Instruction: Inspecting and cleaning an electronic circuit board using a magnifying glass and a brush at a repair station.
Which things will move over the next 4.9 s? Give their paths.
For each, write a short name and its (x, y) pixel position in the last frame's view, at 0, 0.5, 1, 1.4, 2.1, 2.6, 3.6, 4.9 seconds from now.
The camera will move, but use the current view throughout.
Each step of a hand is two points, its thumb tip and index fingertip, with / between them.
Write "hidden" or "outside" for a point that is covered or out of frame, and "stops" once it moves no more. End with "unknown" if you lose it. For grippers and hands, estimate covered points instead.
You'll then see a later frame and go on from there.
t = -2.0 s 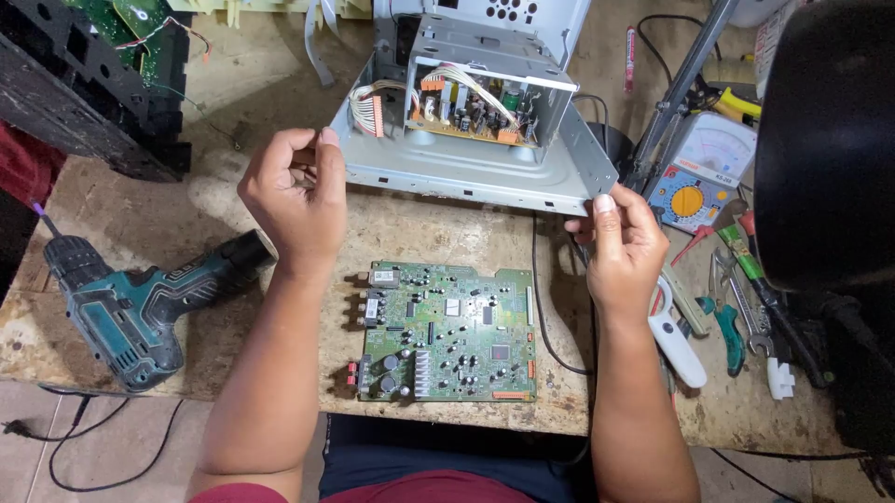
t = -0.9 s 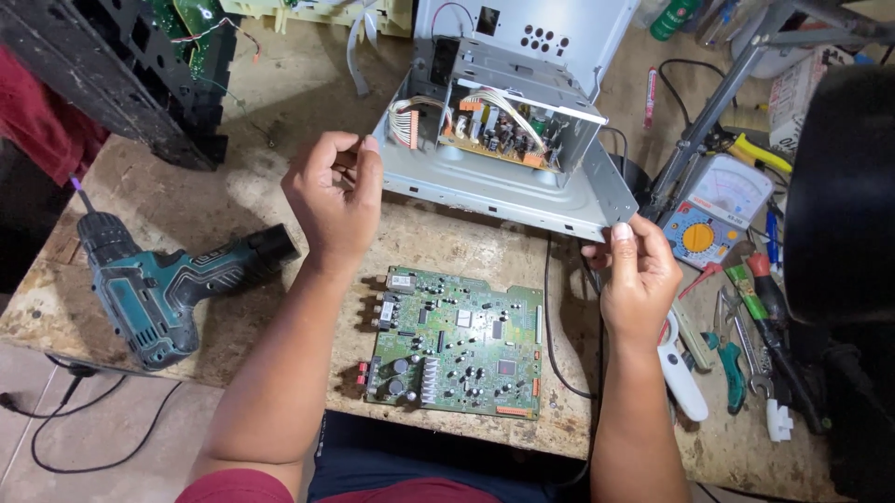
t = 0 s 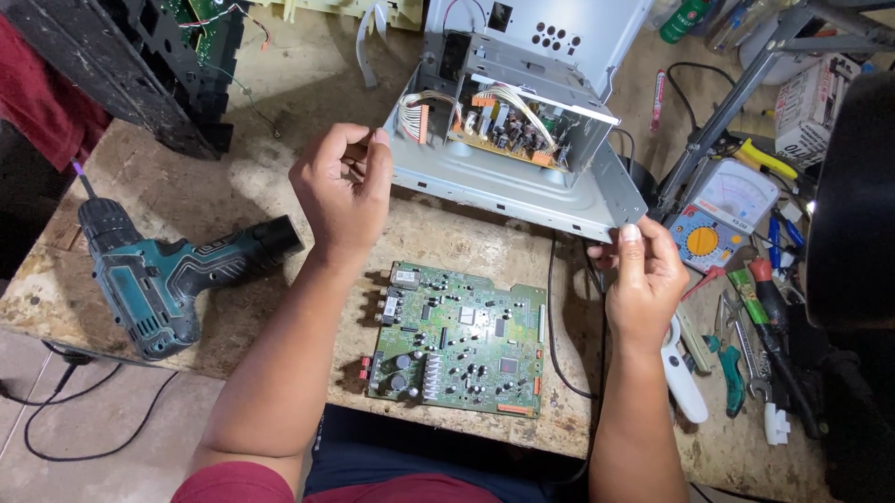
left hand: (377, 134)/(376, 148) (378, 135)/(375, 145) (375, 135)/(375, 143) (375, 134)/(373, 141) (378, 135)/(373, 143) (372, 133)/(374, 142) (377, 135)/(374, 145) (371, 138)/(377, 128)

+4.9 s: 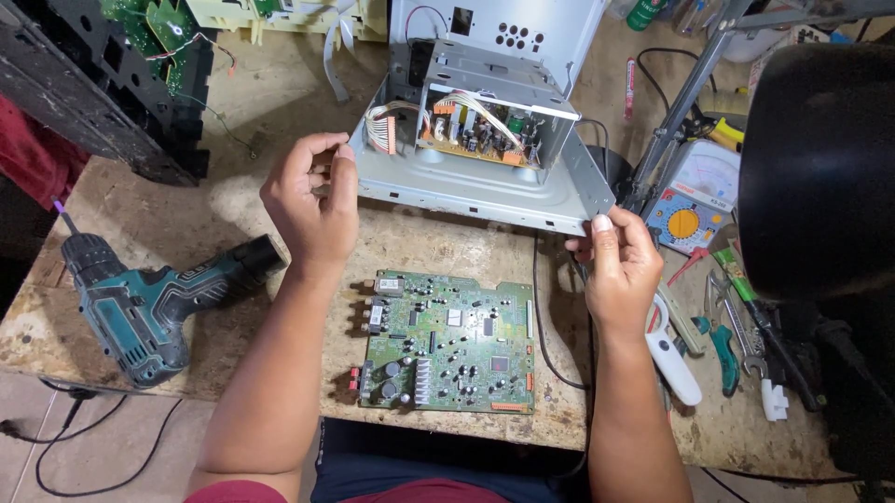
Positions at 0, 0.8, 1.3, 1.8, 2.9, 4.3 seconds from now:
grey metal chassis with power board: (481, 136) (502, 216) (459, 223) (449, 223) (465, 217) (465, 217)
green circuit board: (447, 344) (447, 344) (447, 344) (447, 344) (452, 341) (446, 292)
white magnifying glass: (667, 352) (667, 352) (667, 352) (667, 352) (656, 338) (589, 368)
right hand: (606, 222)/(600, 209) (574, 231)/(568, 230) (560, 244)/(576, 250) (535, 256)/(548, 247) (650, 360)/(674, 342) (585, 393)/(609, 375)

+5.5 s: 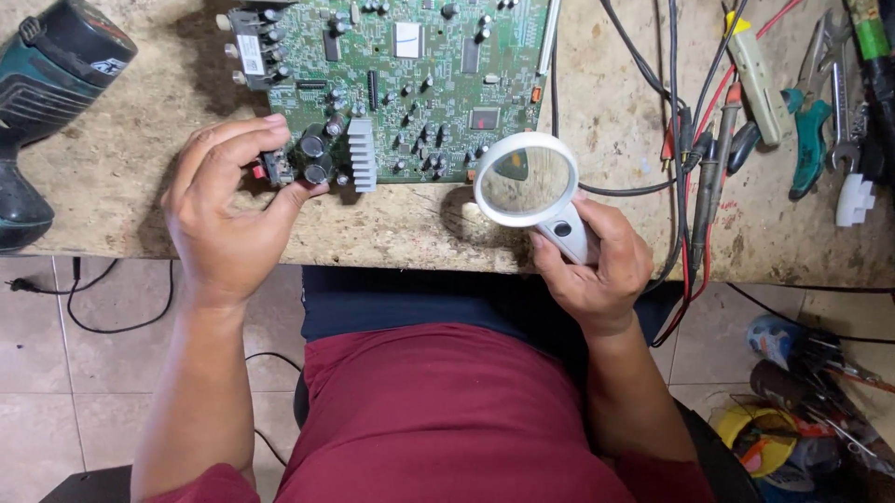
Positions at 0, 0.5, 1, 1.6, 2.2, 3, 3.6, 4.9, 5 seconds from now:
green circuit board: (403, 84) (397, 90) (395, 92) (400, 93) (400, 91) (403, 92) (402, 93) (419, 163) (405, 163)
white magnifying glass: (543, 200) (557, 204) (547, 204) (542, 217) (523, 225) (533, 219) (519, 219) (516, 220) (490, 214)
left hand: (313, 168)/(283, 138) (303, 165)/(281, 137) (296, 161)/(279, 142) (295, 163)/(279, 141) (296, 162)/(278, 142) (328, 172)/(283, 141) (329, 171)/(282, 140) (388, 176)/(344, 111) (361, 157)/(321, 92)
right hand: (537, 233)/(583, 201) (544, 238)/(594, 205) (539, 241)/(587, 206) (535, 248)/(580, 212) (525, 251)/(563, 219) (530, 249)/(572, 214) (520, 246)/(559, 213) (515, 254)/(543, 217) (495, 253)/(524, 217)

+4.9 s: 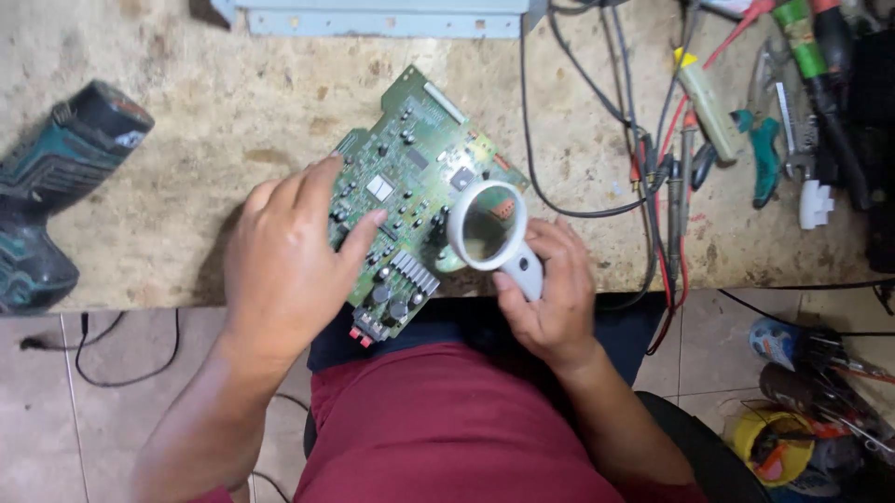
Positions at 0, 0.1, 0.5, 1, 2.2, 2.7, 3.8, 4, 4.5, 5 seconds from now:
green circuit board: (408, 198) (399, 199) (361, 210) (326, 178) (348, 184) (347, 188) (355, 187) (354, 188) (366, 179) (373, 168)
white magnifying glass: (501, 243) (475, 239) (542, 161) (573, 162) (570, 177) stops
paintbrush with red-tipped yellow handle: hidden hidden hidden hidden outside (595, 56) (726, 84) (779, 50) (734, 59) (730, 80)
left hand: (379, 214)/(337, 160) (354, 198)/(316, 146) (283, 176)/(276, 143) (246, 171)/(231, 145) (265, 197)/(238, 140) (280, 217)/(238, 139) (263, 197)/(262, 151) (257, 180)/(262, 144) (268, 170)/(272, 143) (254, 148)/(267, 135)
right hand: (499, 275)/(523, 239) (482, 275)/(505, 241) (552, 204)/(583, 185) (602, 192)/(627, 158) outside (545, 85)/(577, 48) (747, 101)/(781, 65) (802, 126)/(836, 52) (671, 209)/(696, 170) (579, 238)/(622, 195)

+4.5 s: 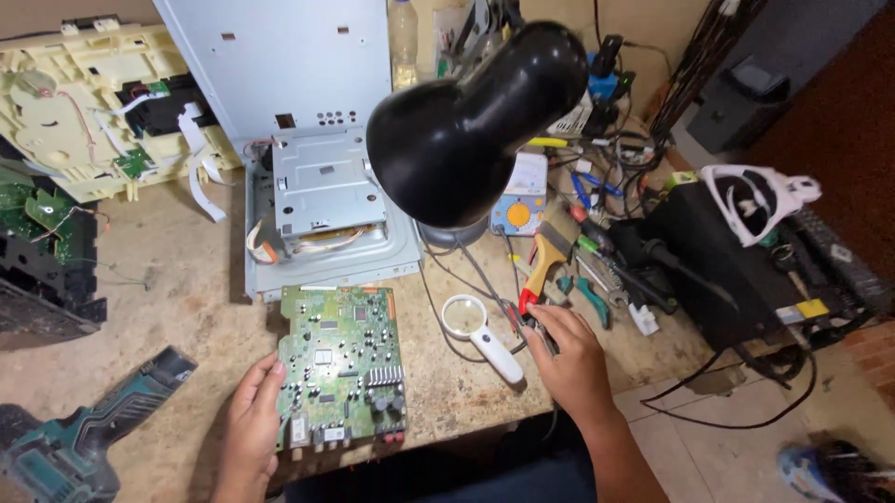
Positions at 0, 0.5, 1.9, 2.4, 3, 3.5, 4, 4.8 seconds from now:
green circuit board: (341, 363) (347, 360) (343, 360) (341, 360) (339, 361) (334, 344) (355, 344) (350, 342)
white magnifying glass: (480, 334) (482, 336) (430, 331) (437, 317) (447, 330) (431, 338) (418, 293) (453, 300)
right hand: (529, 333)/(531, 308) (491, 370)/(508, 335) (438, 354)/(463, 325) (456, 356)/(478, 331) (459, 368)/(484, 341) (443, 369)/(465, 339) (440, 319)/(447, 286) (453, 317)/(457, 280)

